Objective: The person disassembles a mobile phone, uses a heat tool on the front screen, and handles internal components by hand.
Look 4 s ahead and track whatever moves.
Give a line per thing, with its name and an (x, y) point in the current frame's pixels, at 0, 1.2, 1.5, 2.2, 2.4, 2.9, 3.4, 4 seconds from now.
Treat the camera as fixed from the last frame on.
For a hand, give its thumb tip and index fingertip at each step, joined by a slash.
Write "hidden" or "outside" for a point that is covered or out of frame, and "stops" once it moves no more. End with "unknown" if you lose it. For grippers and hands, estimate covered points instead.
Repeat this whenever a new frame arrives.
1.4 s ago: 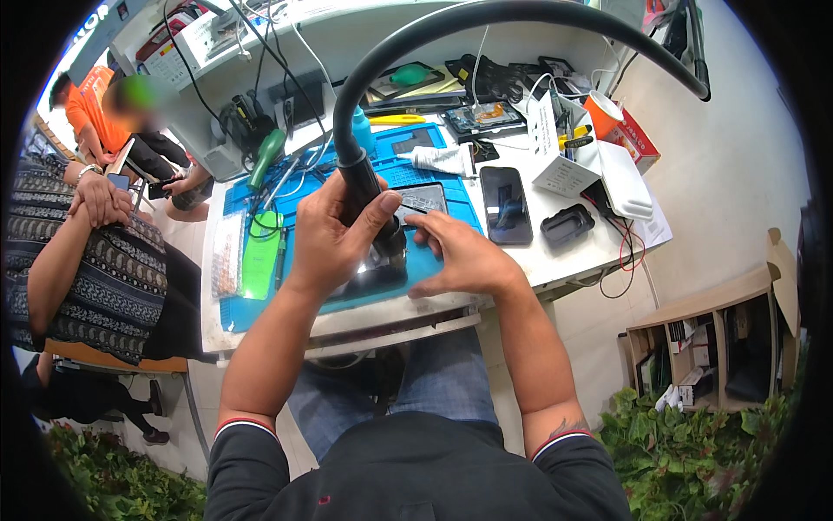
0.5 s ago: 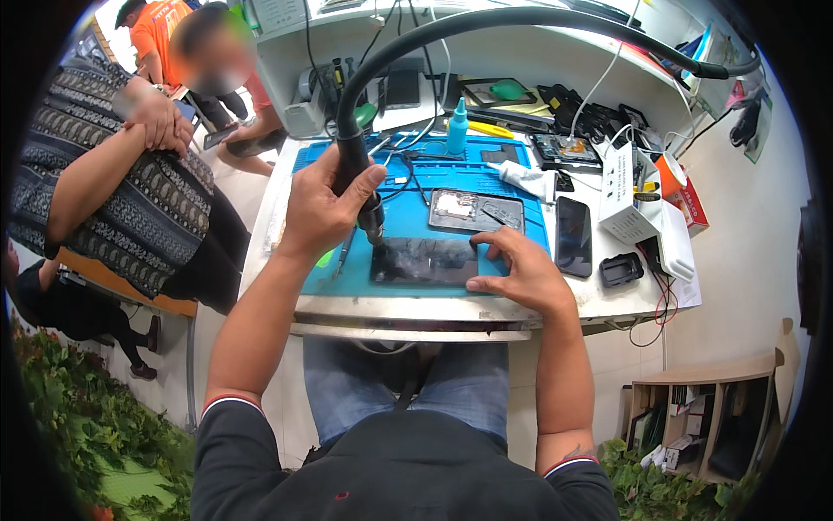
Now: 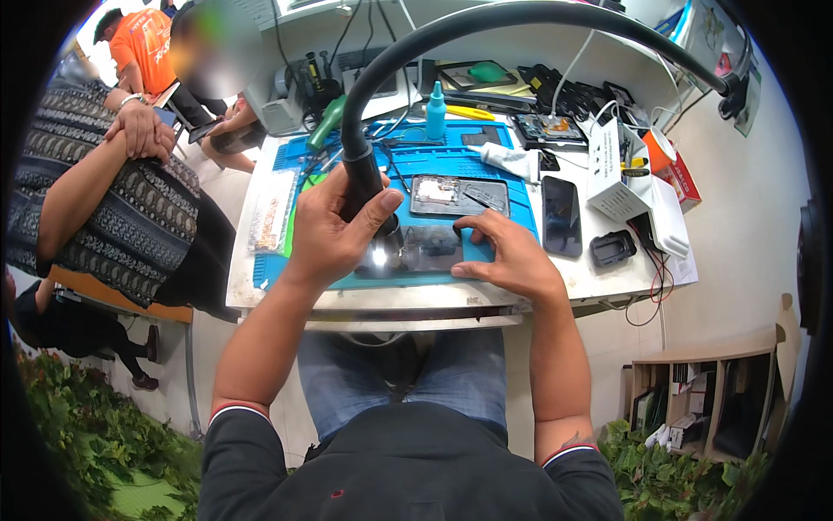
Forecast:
black hot air gun with hose: (372, 203) (334, 179) (375, 164) (431, 198) (385, 203) (339, 175) (428, 161) (411, 202)
left hand: (399, 197)/(381, 188) (356, 165)/(345, 165) (397, 149)/(382, 147) (452, 186)/(440, 178) (409, 195)/(398, 188) (360, 159)/(346, 159) (451, 151)/(436, 147) (437, 195)/(420, 187)

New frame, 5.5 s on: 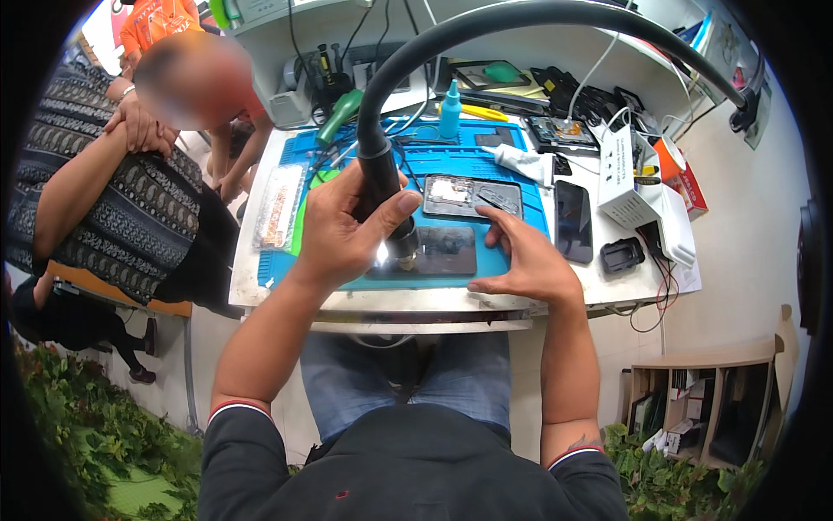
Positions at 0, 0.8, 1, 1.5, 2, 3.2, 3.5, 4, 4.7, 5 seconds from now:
black hot air gun with hose: (389, 206) (402, 164) (374, 166) (386, 196) (458, 168) (377, 173) (358, 175) (442, 200) (460, 190) (460, 181)
left hand: (418, 198)/(400, 187) (427, 151)/(408, 152) (402, 148)/(379, 157) (413, 183)/(396, 177) (483, 158)/(463, 155) (394, 155)/(384, 150) (382, 160)/(365, 159) (467, 190)/(451, 177) (483, 178)/(471, 169) (486, 176)/(471, 166)
right hand: (474, 291)/(481, 212) (476, 285)/(480, 230) (478, 284)/(480, 231) (477, 289)/(480, 227) (475, 286)/(479, 221) outside (496, 337)/(472, 297) (494, 250)/(490, 231) (501, 260)/(499, 255) (500, 261)/(498, 254)

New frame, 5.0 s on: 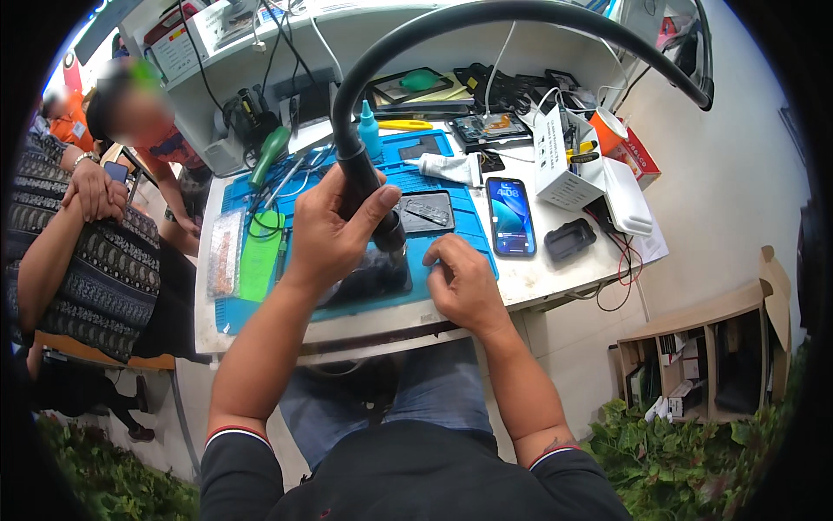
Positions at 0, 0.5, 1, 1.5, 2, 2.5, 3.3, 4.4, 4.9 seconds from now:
black hot air gun with hose: (372, 203) (296, 208) (289, 246) (381, 225) (329, 197) (278, 241) (329, 195) (367, 198) (274, 211)
left hand: (395, 193)/(383, 186) (315, 188)/(300, 192) (309, 234)/(295, 229) (404, 217)/(389, 205) (352, 180)/(339, 178) (293, 222)/(281, 222) (350, 177)/(336, 177) (389, 185)/(374, 178) (290, 193)/(281, 192)
right hand: (438, 271)/(434, 265) (399, 293)/(410, 245) (397, 297)/(410, 242) (393, 311)/(423, 217) (395, 293)/(410, 240) (399, 293)/(412, 242) (394, 291)/(411, 241) (391, 301)/(423, 217) (397, 292)/(411, 243)

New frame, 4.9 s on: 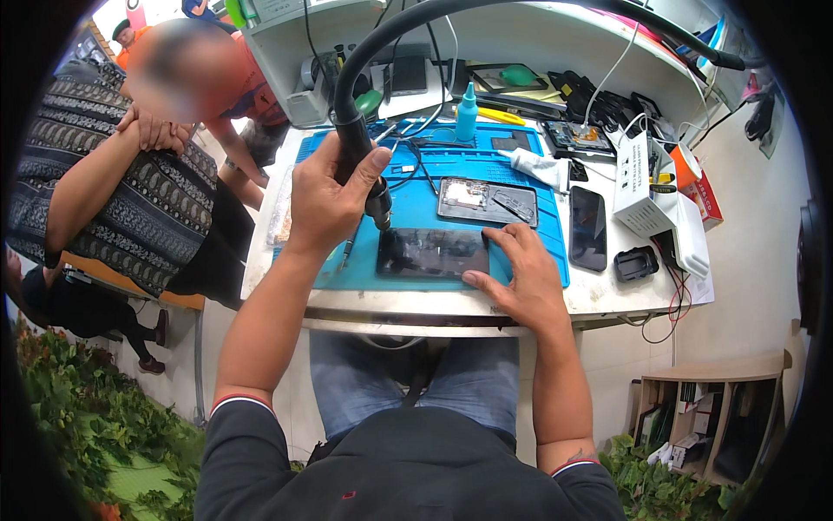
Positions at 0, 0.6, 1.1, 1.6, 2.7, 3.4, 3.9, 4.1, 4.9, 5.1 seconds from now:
black hot air gun with hose: (364, 171) (439, 210) (467, 172) (475, 202) (358, 183) (468, 178) (367, 175) (361, 190) (472, 215) (455, 211)
left hand: (388, 156)/(374, 154) (465, 202)/(448, 193) (490, 164)/(477, 155) (496, 189)/(486, 179) (380, 168)/(365, 167) (495, 171)/(474, 163) (391, 155)/(376, 154) (386, 175)/(370, 171) (500, 206)/(483, 192) (481, 202)/(467, 191)
right hand: (468, 279)/(490, 233) (458, 299)/(503, 214) (464, 288)/(507, 215) (455, 294)/(521, 202) (467, 282)/(491, 234) (460, 290)/(512, 209) (466, 276)/(489, 235) (467, 277)/(491, 234) (456, 300)/(506, 210) (467, 290)/(497, 217)

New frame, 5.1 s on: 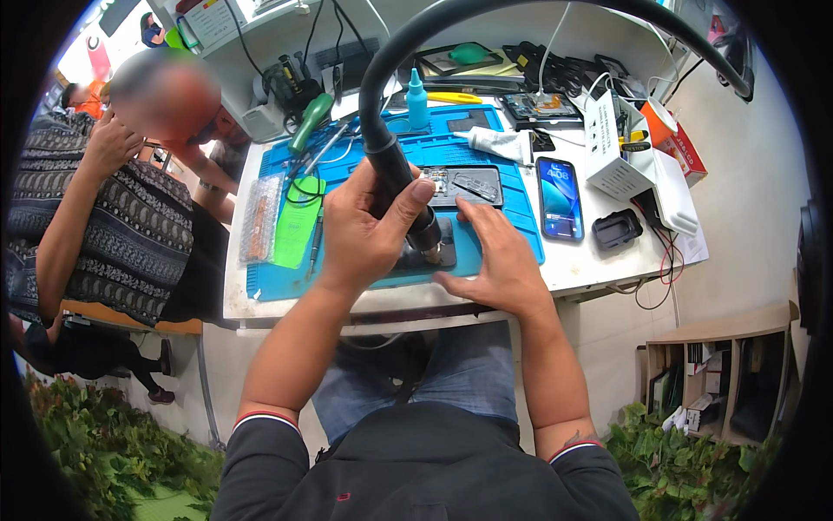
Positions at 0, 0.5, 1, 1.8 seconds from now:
black hot air gun with hose: (405, 199) (315, 202) (371, 163) (330, 208)
left hand: (429, 186)/(417, 178) (331, 183)/(322, 182) (392, 144)/(384, 141) (354, 195)/(343, 192)
right hand: (440, 278)/(460, 200) (450, 267)/(458, 219) (442, 274)/(463, 199) (455, 267)/(456, 202)

